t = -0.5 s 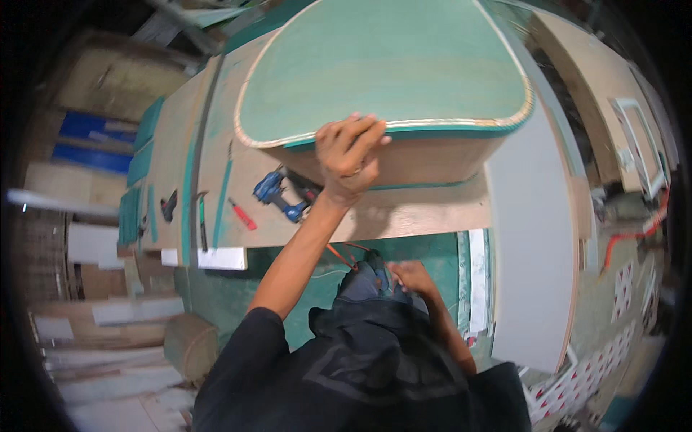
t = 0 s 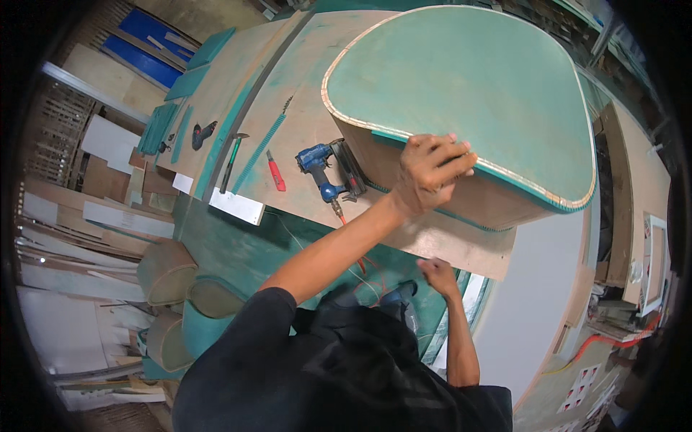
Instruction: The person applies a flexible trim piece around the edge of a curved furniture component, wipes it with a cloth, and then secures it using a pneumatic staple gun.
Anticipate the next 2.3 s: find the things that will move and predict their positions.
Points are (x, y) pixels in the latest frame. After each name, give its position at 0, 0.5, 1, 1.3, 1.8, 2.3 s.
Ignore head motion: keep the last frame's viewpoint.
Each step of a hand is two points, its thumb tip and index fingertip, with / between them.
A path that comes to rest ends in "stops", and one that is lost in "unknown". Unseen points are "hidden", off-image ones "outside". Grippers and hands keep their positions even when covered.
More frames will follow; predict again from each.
blue pneumatic staple gun: (328, 173) (328, 173) (334, 176) (335, 189) (458, 277) (503, 260)
left hand: (460, 168)/(473, 158) (469, 173)/(475, 162) (483, 179)/(485, 169) (480, 170)/(482, 160) (477, 166)/(480, 158) (474, 161)/(473, 152)
right hand: (417, 262)/(422, 271) (315, 194)/(329, 174) (328, 188)/(335, 177) (331, 209)/(343, 199) (444, 273)/(451, 277) (509, 255)/(503, 241)

